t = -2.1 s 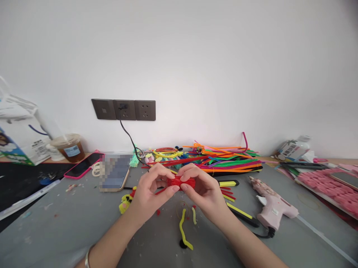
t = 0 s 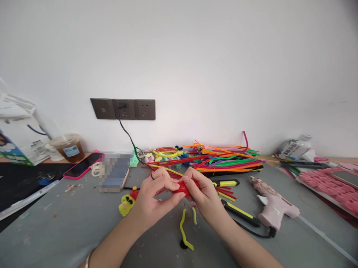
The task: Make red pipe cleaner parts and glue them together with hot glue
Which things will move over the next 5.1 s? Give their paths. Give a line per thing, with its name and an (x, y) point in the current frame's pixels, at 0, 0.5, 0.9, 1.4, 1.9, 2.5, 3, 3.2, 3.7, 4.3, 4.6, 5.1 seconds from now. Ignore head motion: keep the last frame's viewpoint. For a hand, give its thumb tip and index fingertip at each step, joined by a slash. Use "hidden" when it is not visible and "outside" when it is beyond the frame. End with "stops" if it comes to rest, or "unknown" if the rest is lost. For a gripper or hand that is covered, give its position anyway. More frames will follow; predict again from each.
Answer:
red pipe cleaner roll: (183, 188) (181, 191) (178, 194) (178, 195) (180, 191) (182, 183) (175, 179) stops
left hand: (182, 192)/(178, 193) (191, 202)/(171, 197) (190, 202)/(169, 203) (188, 201)/(170, 205) (187, 196)/(179, 193) (180, 187)/(179, 187) (176, 177)/(175, 175) (173, 173)/(175, 173) (176, 176)/(179, 178) (176, 176)/(178, 178) (175, 175)/(175, 178) (175, 175)/(175, 176)
right hand: (182, 175)/(188, 190) (183, 174)/(185, 189) (179, 177)/(183, 192) (179, 178)/(185, 193) (185, 176)/(187, 191) (186, 179)/(182, 180) (185, 175)/(181, 180) (186, 173)/(185, 172) (182, 181)/(181, 175) (183, 181)/(180, 177) (183, 179)/(183, 170) (184, 179)/(184, 166)

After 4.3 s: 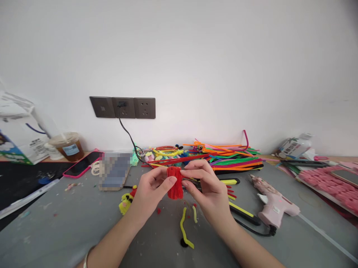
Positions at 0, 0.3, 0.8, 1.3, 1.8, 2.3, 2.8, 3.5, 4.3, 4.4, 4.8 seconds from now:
red pipe cleaner roll: (175, 183) (174, 181) (175, 180) (175, 180) (175, 180) (176, 181) (178, 184) (170, 174) stops
left hand: (177, 175)/(178, 177) (175, 174)/(175, 176) (176, 174)/(175, 174) (177, 175)/(176, 174) (178, 175)/(176, 175) (179, 177)/(176, 175) (180, 177)/(177, 178) (170, 168)/(170, 167) (171, 169)/(171, 168) (170, 168)/(171, 167) (169, 167)/(170, 163)
right hand: (183, 179)/(181, 175) (183, 178)/(184, 168) (184, 177)/(185, 165) (184, 177)/(181, 171) (184, 178)/(180, 173) (184, 177)/(182, 175) (187, 179)/(187, 184) (191, 169)/(189, 174) (187, 171)/(186, 174) (186, 173)/(186, 175) (194, 165)/(194, 182)

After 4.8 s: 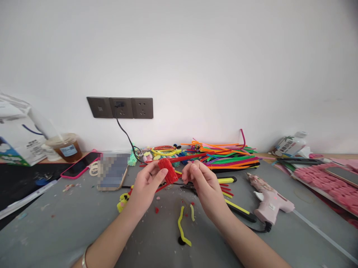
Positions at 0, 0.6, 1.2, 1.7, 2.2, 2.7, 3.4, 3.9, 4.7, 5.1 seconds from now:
red pipe cleaner roll: (168, 171) (163, 167) (164, 169) (155, 164) (164, 171) (172, 179) (173, 177) (173, 177) (171, 173) (163, 165)
left hand: (166, 167)/(168, 163) (162, 162)/(164, 159) (163, 164)/(164, 161) (157, 159)/(158, 157) (173, 173)/(172, 163) (182, 186)/(185, 182) (180, 180)/(178, 171) (178, 183)/(175, 172) (174, 178)/(174, 168) (165, 170)/(165, 161)
right hand: (191, 164)/(191, 181) (176, 178)/(173, 177) (179, 174)/(180, 180) (167, 196)/(174, 203) (179, 173)/(177, 165) (178, 179)/(170, 170) (178, 175)/(176, 174) (181, 173)/(178, 169) (191, 164)/(189, 171) (172, 183)/(184, 195)

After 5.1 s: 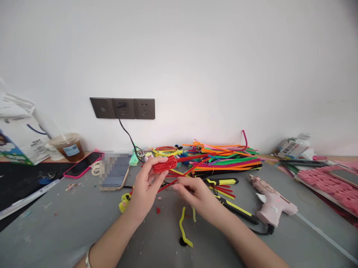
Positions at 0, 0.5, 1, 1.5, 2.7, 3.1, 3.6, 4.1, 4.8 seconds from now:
red pipe cleaner roll: (164, 165) (173, 172) (176, 175) (173, 176) (164, 184) (155, 175) (170, 188) (154, 247) (178, 200)
bent yellow pipe cleaner piece: (181, 228) (181, 228) (181, 228) (181, 228) (181, 228) (183, 224) (180, 219) stops
left hand: (167, 170)/(167, 161) (171, 176)/(176, 169) (174, 179)/(181, 172) (178, 182)/(174, 170) (180, 183)/(172, 180) (171, 172)/(161, 166) (177, 176)/(181, 186) (185, 179)/(171, 190) (161, 162)/(165, 175)
right hand: (174, 184)/(186, 196) (181, 175)/(180, 167) (181, 175)/(179, 173) (174, 182)/(175, 175) (197, 163)/(195, 167) (190, 248)/(187, 252) (189, 165)/(185, 177) (196, 160)/(193, 174) (165, 206)/(170, 200)

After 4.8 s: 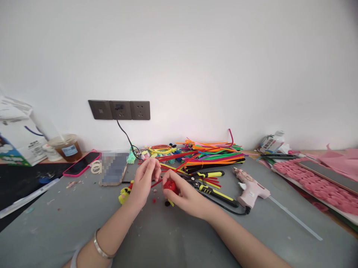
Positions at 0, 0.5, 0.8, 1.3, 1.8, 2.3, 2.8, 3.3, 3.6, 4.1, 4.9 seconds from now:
red pipe cleaner roll: (171, 188) (202, 169) (182, 174) (183, 197) (184, 193) (164, 172) (159, 174) (165, 179) (169, 185) (168, 184) (172, 190)
long red pipe cleaner: (175, 170) (175, 170) (175, 170) (175, 170) (260, 151) (228, 158) (213, 159) (209, 155) (206, 154) (199, 152) (185, 156)
left hand: (156, 158)/(160, 169) (156, 162)/(162, 172) (184, 188)/(175, 178) (186, 204)/(181, 203) (188, 198)/(189, 199) (172, 175)/(170, 176) (173, 170)/(169, 175) (181, 181)/(176, 184) (186, 191)/(180, 193) (185, 189)/(178, 191) (188, 199)/(181, 201)
right hand: (160, 194)/(164, 189) (200, 151)/(199, 169) (185, 167)/(180, 171) (182, 167)/(174, 162) (224, 148)/(211, 153) (207, 147)/(210, 157) (204, 149)/(201, 155) (193, 153)/(190, 164) (192, 154)/(191, 167) (187, 159)/(188, 170) (179, 169)/(181, 174)

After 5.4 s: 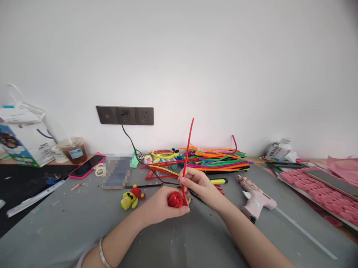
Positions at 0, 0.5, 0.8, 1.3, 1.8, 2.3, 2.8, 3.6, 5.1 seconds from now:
red pipe cleaner roll: (176, 199) (161, 180) (148, 173) (159, 180) (159, 179) (168, 193) stops
long red pipe cleaner: (186, 162) (221, 157) (225, 171) (208, 212) (208, 218) (208, 216) (213, 215) (190, 224) (180, 223)
left hand: (191, 210)/(184, 208) (177, 179)/(171, 183) (161, 165)/(159, 170) (173, 173)/(169, 180) (175, 175)/(171, 182) (177, 189)/(178, 183) (173, 178)/(172, 181) (176, 175)/(174, 184) (176, 176)/(173, 184)
right hand: (179, 177)/(181, 182) (190, 164)/(192, 169) (185, 171)/(188, 178) (181, 174)/(179, 182) (178, 180)/(184, 192) (180, 172)/(181, 180) (175, 179)/(178, 186) (174, 181)/(176, 188) (173, 184)/(175, 191)

